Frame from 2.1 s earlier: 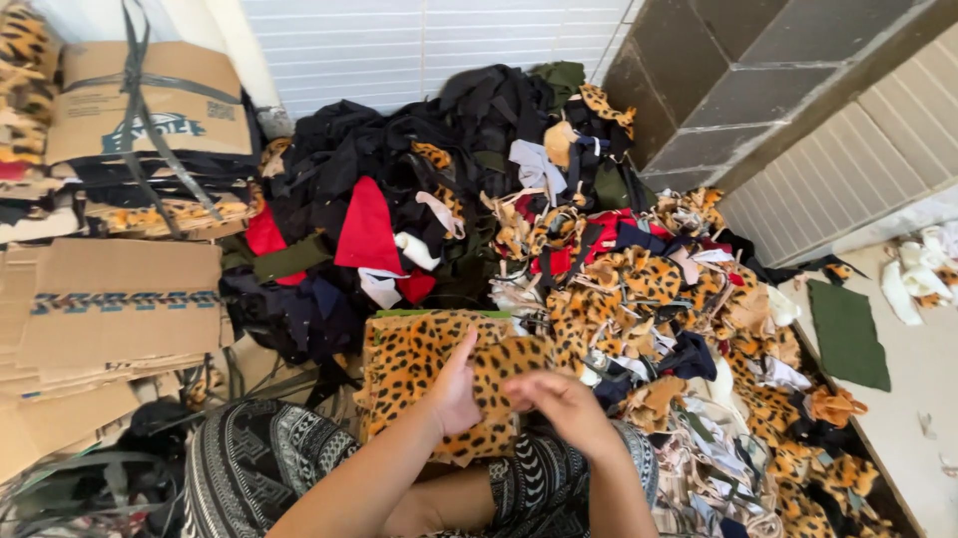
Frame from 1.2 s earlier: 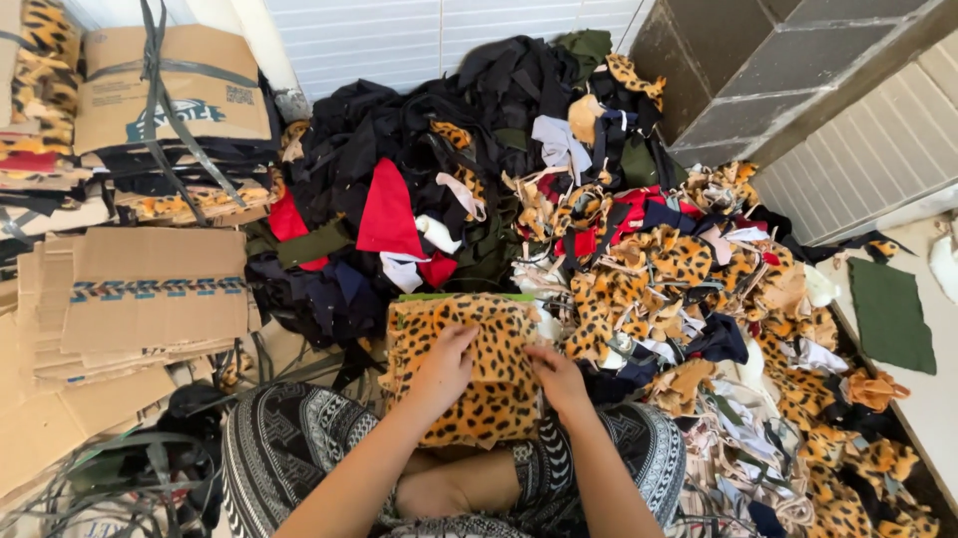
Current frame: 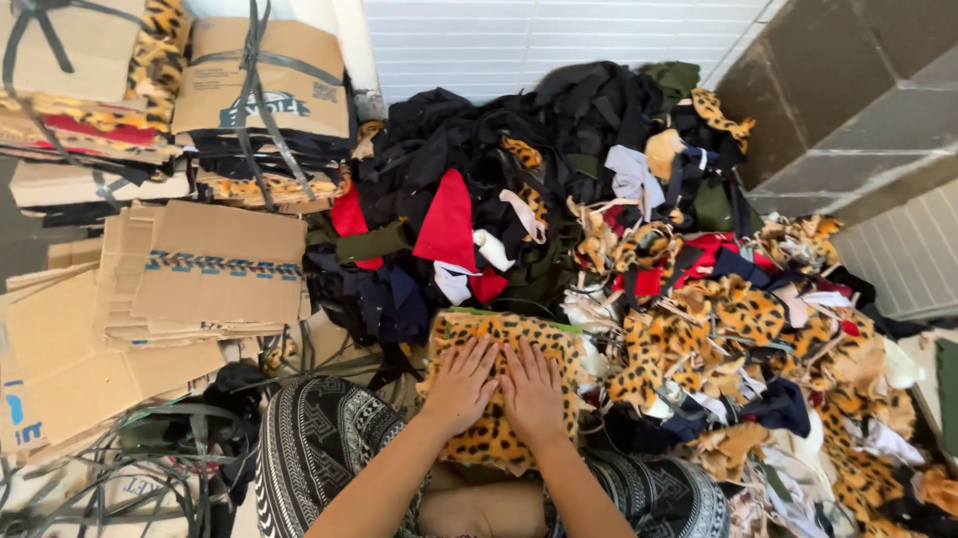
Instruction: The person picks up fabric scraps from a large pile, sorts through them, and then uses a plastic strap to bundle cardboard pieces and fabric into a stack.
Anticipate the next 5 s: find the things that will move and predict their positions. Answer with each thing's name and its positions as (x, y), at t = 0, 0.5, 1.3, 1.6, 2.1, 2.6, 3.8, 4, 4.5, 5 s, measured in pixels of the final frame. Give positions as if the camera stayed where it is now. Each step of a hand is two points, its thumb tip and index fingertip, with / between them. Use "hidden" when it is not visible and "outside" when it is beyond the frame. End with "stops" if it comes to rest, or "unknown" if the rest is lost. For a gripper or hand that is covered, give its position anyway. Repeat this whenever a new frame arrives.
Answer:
cardboard square with blue patterned tape: (223, 266) (223, 266) (192, 263) (202, 263) (237, 286) (504, 406) (494, 395) stops
gray plastic strap: hidden hidden hidden hidden hidden hidden hidden hidden (359, 359) (451, 394)
left hand: (497, 377)/(497, 345) (490, 378)/(490, 341) (238, 315)/(237, 306) (203, 320)/(194, 321) (170, 327)/(144, 308) (446, 380)/(453, 347) (488, 415)/(487, 357) (425, 360)/(438, 346) (372, 373)/(379, 376) (460, 389)/(460, 396)
right hand: (502, 372)/(507, 344) (495, 374)/(499, 341) (272, 342)/(236, 283) (281, 326)/(245, 291) (359, 284)/(362, 257) (587, 378)/(577, 376) (476, 388)/(480, 352) (459, 399)/(471, 355) stops

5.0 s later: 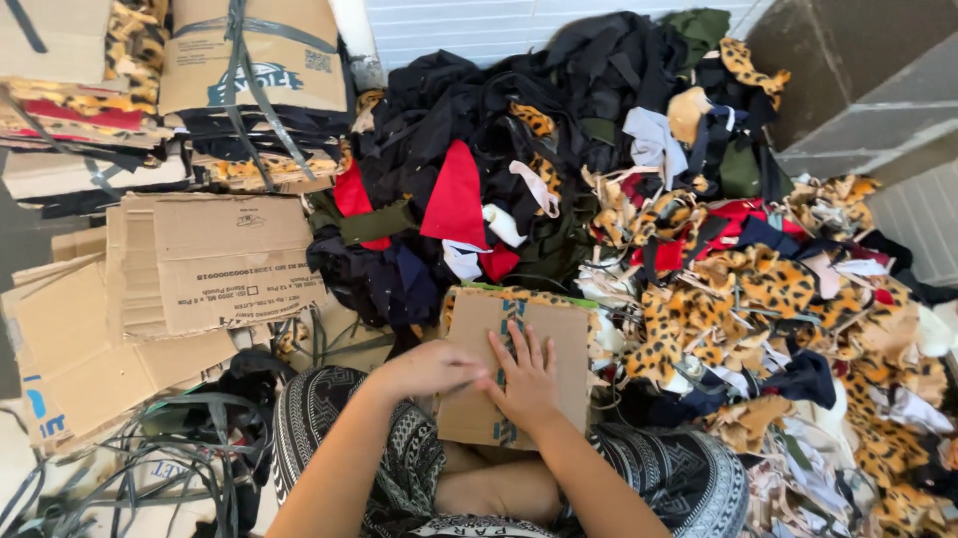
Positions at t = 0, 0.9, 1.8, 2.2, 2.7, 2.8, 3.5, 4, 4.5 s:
gray plastic strap: (472, 375) (519, 358) (520, 355) (525, 348) (531, 364) (530, 366) (542, 361) (545, 375) (548, 374)
left hand: (480, 370)/(481, 377) (522, 398)/(516, 374) (523, 394)/(518, 369) (532, 379)/(526, 361) (550, 373)/(552, 363) (549, 373)/(553, 364) (541, 359)/(543, 357) (535, 375)/(536, 370) (548, 374)/(542, 376)
right hand: (476, 381)/(490, 334) (607, 388)/(607, 392) (636, 370)/(639, 359) (618, 351)/(608, 349) (565, 346)/(559, 345) (598, 328)/(595, 326) (566, 378)/(571, 376) (559, 359)/(560, 370) (543, 345)/(544, 355)

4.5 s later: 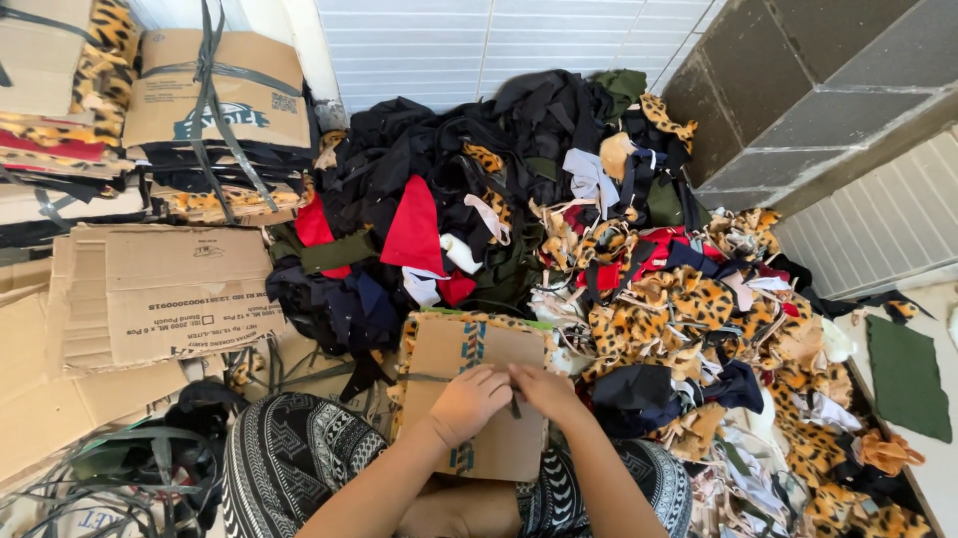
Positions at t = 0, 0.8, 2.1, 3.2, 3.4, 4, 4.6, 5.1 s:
gray plastic strap: (509, 389) (484, 383) (481, 367) (487, 371) (485, 379) (487, 392) (492, 360) (485, 362)
left hand: (508, 389)/(503, 391) (476, 390)/(463, 392) (465, 377)/(474, 355) (488, 380)/(477, 389) (484, 376)/(485, 387) (465, 376)/(463, 395) (487, 366)/(477, 394) (489, 361)/(478, 389)
right hand: (503, 360)/(505, 372) (525, 352)/(532, 344) (485, 372)/(492, 377) (493, 369)/(490, 362) (520, 356)/(511, 369) (522, 361)/(523, 371) (507, 366)/(486, 357) (489, 377)/(493, 375)

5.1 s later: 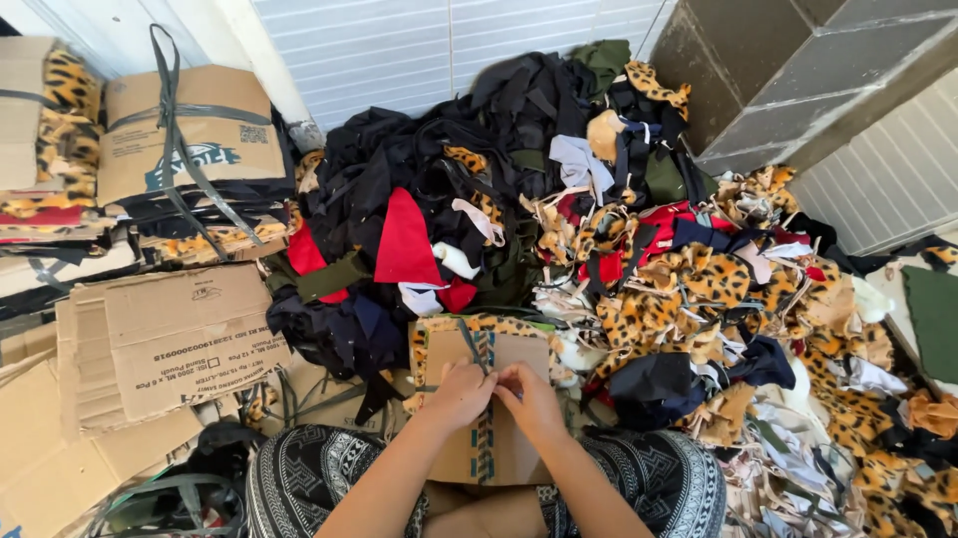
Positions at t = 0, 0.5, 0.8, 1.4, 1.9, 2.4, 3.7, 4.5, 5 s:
stack of leopard-print fabric: (485, 323) (485, 323) (485, 323) (485, 323) (485, 323) (477, 332) (260, 280) outside (14, 306)
cardboard square with blue patterned tape: (486, 407) (486, 407) (486, 407) (486, 407) (486, 407) (483, 412) (292, 390) (17, 399) (17, 403)
gray plastic strap: (489, 372) (488, 380) (489, 384) (493, 384) (487, 388) (484, 392) (281, 373) outside outside
left hand: (492, 371)/(485, 401) (490, 389)/(492, 382) (482, 387)/(484, 381) (487, 394)/(475, 394) (466, 405)/(459, 415) (431, 337)/(407, 348) (197, 421)/(152, 369) outside (144, 391)/(139, 376)
right hand: (495, 386)/(499, 384) (492, 378)/(492, 373) (495, 388)/(495, 386) (505, 387)/(499, 373) (517, 371)/(519, 374) (535, 354)/(549, 345) (371, 376)/(421, 336) (58, 382)/(128, 339) (309, 373)/(323, 365)

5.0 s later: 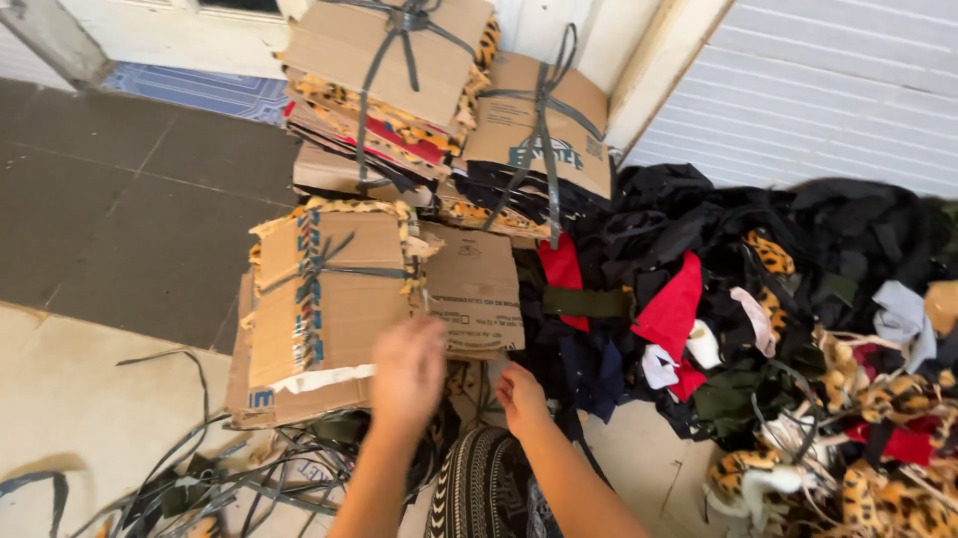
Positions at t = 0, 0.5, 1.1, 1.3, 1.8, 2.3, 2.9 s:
gray plastic strap: hidden (516, 397) (631, 417) (695, 447) (682, 479) (715, 464) (622, 492)
left hand: (442, 341)/(444, 326) (493, 406)/(494, 399) (565, 396)/(558, 393) (565, 399)/(554, 401) (656, 466)/(639, 469) (564, 399)/(545, 394) (576, 401)/(584, 395)
right hand: (505, 369)/(511, 365) (531, 418)/(530, 409) (691, 442)/(685, 433) (824, 496)/(820, 491) (679, 489)/(683, 484) (851, 526)/(865, 529) (701, 440)/(689, 422)

